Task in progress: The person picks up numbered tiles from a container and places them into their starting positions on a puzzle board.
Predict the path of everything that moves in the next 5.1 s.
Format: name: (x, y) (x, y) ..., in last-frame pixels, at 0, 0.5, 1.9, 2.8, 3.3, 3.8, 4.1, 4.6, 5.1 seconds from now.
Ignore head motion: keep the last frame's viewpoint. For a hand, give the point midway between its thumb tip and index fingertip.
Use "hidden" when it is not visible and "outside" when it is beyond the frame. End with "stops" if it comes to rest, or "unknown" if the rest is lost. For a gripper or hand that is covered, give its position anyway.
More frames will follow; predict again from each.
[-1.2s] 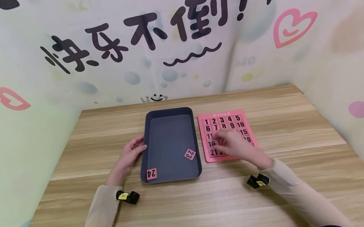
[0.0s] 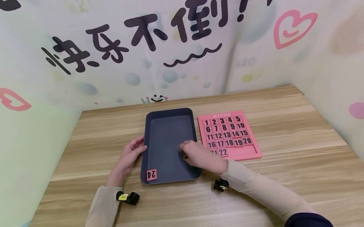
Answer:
pink number 23 tile: (185, 155) (180, 153) (221, 150) (223, 148) (226, 148) (232, 150) stops
right hand: (182, 155) (175, 154) (217, 150) (220, 150) (222, 149) (230, 151) (230, 152) (210, 145) (165, 152)

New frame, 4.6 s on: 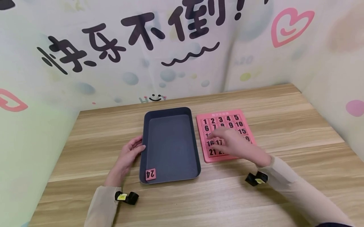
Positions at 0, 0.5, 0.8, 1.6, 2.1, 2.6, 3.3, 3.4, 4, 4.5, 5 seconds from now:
pink number 24 tile: (150, 174) (150, 174) (150, 174) (150, 174) (162, 160) (212, 148) (236, 149) (235, 148) stops
right hand: (208, 144) (164, 151) (155, 163) (151, 175) (164, 162) (212, 148) (236, 150) (235, 148) (230, 149) stops

